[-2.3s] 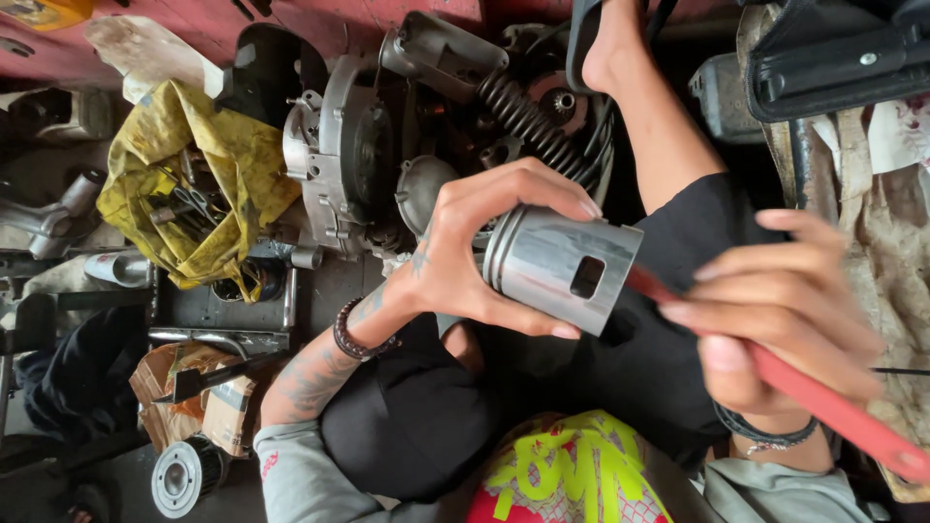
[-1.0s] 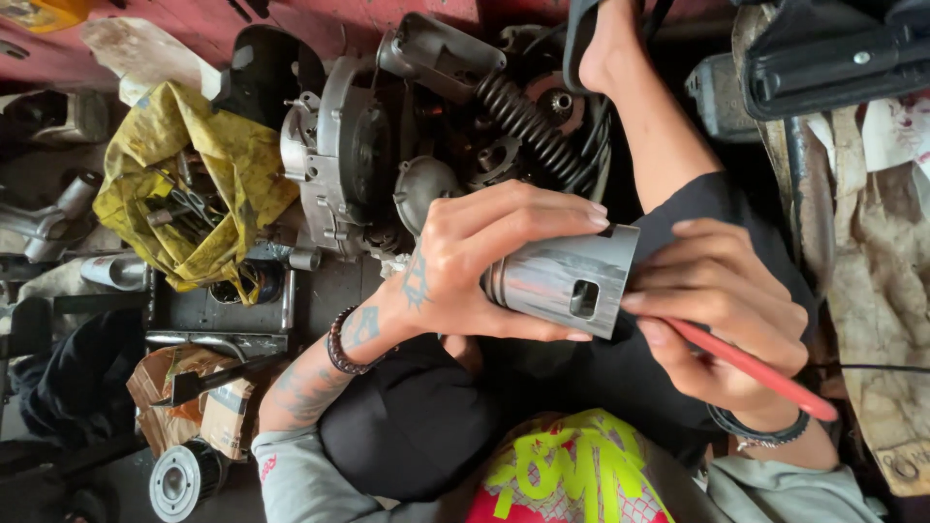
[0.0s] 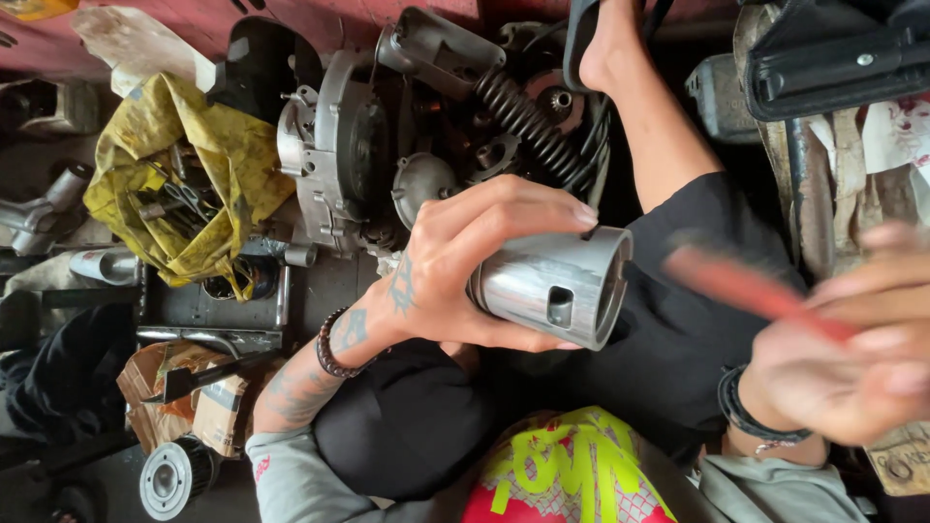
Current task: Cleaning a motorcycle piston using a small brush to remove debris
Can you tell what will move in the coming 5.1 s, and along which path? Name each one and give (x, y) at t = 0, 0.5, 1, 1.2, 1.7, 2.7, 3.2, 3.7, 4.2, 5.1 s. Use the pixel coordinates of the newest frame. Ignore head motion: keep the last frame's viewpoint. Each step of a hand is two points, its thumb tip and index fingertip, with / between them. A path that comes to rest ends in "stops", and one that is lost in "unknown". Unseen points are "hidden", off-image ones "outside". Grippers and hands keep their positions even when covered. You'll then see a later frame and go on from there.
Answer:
silver motorcycle piston: (552, 283) (561, 279) (576, 296) (578, 302) (577, 304) (560, 257) (585, 287) (591, 249) (596, 225) (567, 229)
red-handled small brush: (821, 323) (799, 349) (715, 359) (707, 357) (721, 355) (780, 356) (741, 378) (701, 367) (679, 376) (769, 371)
left hand: (577, 341)/(580, 222) (575, 323)/(600, 228) (570, 345)/(635, 251) (575, 359)/(640, 259) (562, 362)/(638, 255) (583, 294)/(590, 210) (585, 344)/(620, 256) (620, 289)/(647, 259) (609, 284)/(656, 263) (590, 258)/(573, 219)
right hand: (921, 384)/(851, 353) (809, 357)/(762, 324) (675, 353)/(654, 317) (659, 353)/(640, 315) (671, 336)/(646, 318) (802, 367)/(763, 346) (706, 355)/(680, 329) (661, 352)/(667, 323) (639, 361)/(629, 319) (888, 514)/(806, 400)

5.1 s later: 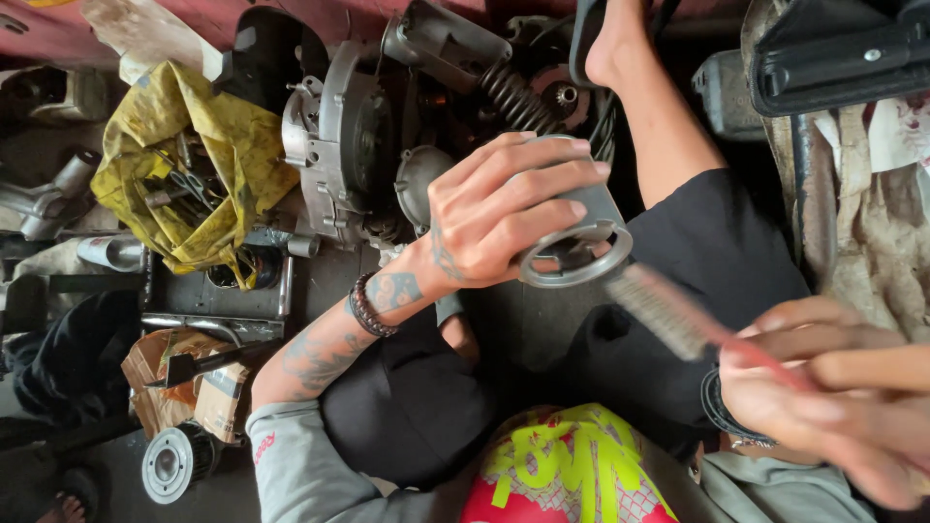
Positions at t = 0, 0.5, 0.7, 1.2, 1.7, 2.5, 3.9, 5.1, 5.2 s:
silver motorcycle piston: (570, 218) (580, 222) (560, 212) (567, 218) (553, 201) (554, 199) (568, 249) (573, 278) (573, 255)
red-handled small brush: (770, 366) (646, 350) (706, 373) (661, 331) (729, 335) (763, 346) (778, 348) (807, 194) (824, 177)
left hand: (591, 247)/(575, 207) (606, 231)/(631, 226) (580, 227)/(602, 216) (607, 246)/(619, 229) (572, 213)/(587, 197) (581, 212)/(594, 201) (526, 191)/(615, 144) (568, 331)/(595, 213) (595, 357)/(560, 180)
right hand: (885, 511)/(807, 396) (608, 357)/(609, 300) (688, 400)/(656, 333) (620, 327)/(610, 284) (729, 356)/(703, 309) (859, 406)/(758, 332) (844, 386)/(804, 357) (838, 275)/(829, 211) (836, 273)/(871, 208)

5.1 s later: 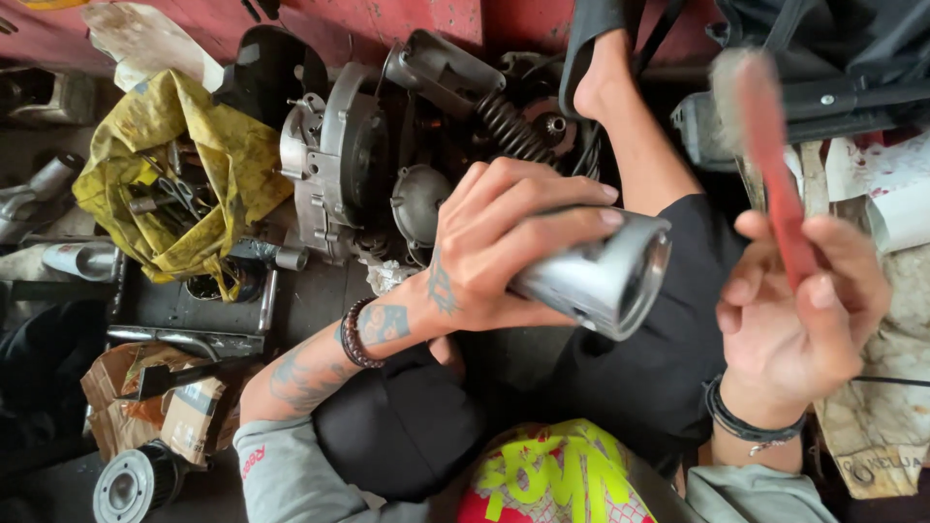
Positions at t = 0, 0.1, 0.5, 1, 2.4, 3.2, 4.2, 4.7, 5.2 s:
silver motorcycle piston: (593, 272) (590, 253) (635, 211) (675, 232) (667, 275) (680, 276) (658, 286) (671, 279) (618, 276)
red-handled small brush: (785, 211) (798, 198) (833, 218) (860, 176) (895, 274) (893, 300) (868, 276) (860, 272) (841, 229)
left hand: (590, 318)/(611, 215) (609, 347)/(580, 186) (617, 220)/(610, 125) (657, 285)/(650, 169) (641, 313)/(663, 309) (622, 325)/(663, 307) (591, 268)/(650, 275) (601, 288)/(651, 271) (613, 318)/(616, 160)
right hand: (814, 282)/(803, 226) (811, 281)/(838, 225) (841, 305)/(783, 293) (678, 309)/(803, 202) (672, 305)/(793, 283) (745, 232)/(764, 336) (809, 266)/(713, 259) (674, 297)/(782, 308) (630, 318)/(785, 234)

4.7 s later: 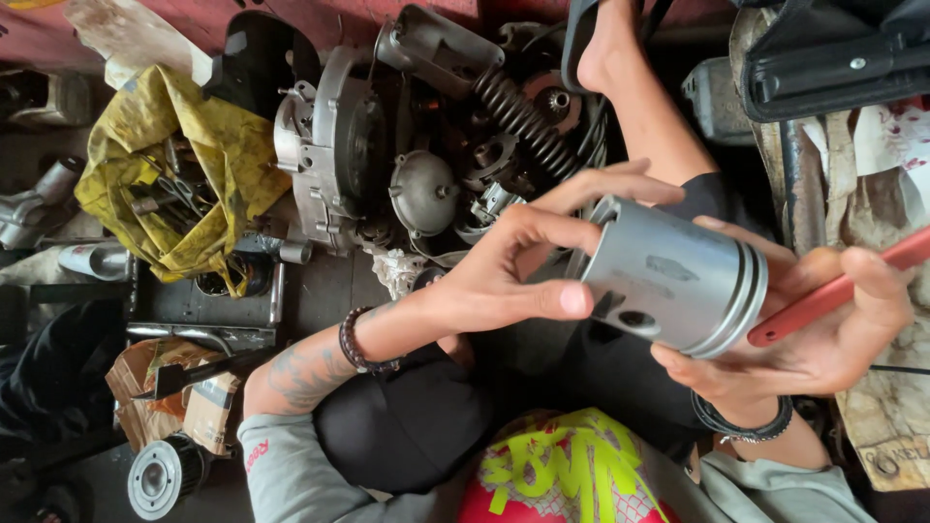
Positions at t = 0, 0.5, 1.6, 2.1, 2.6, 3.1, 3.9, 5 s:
silver motorcycle piston: (671, 276) (613, 275) (507, 168) (475, 203) (498, 202) (491, 167) (551, 209) (559, 249)
red-handled small brush: (886, 261) (864, 218) (664, 295) (639, 274) (640, 275) (623, 275) (632, 271) hidden
left hand: (588, 298)/(647, 272) (607, 322)/(608, 148) (424, 166)/(503, 107) (516, 286)/(421, 142) (541, 286)/(445, 139) (413, 188)/(445, 77) (481, 199)/(527, 97) (493, 270)/(541, 131)
right hand: (679, 288)/(796, 303) (630, 315)/(799, 225) (677, 306)/(684, 277) (649, 282)/(665, 267) (658, 283)/(649, 267) (655, 271)/(636, 284) (668, 267)/(627, 288) (644, 292)/(622, 312)

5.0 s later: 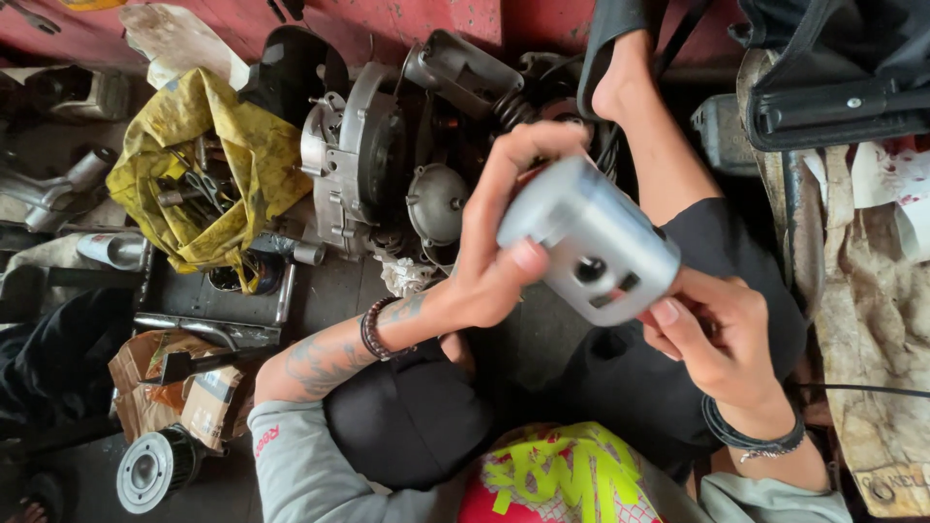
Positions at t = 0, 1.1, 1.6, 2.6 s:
silver motorcycle piston: (589, 241) (511, 192) (550, 216) (524, 174)
red-handled small brush: hidden (613, 282) (614, 293) (588, 261)
left hand: (532, 251)/(575, 137) (422, 181)/(499, 114) (499, 189)/(558, 135) (477, 116)/(525, 88)
right hand: (658, 297)/(635, 319) (647, 298)/(640, 282) (630, 302)/(622, 290) (616, 284)/(593, 256)

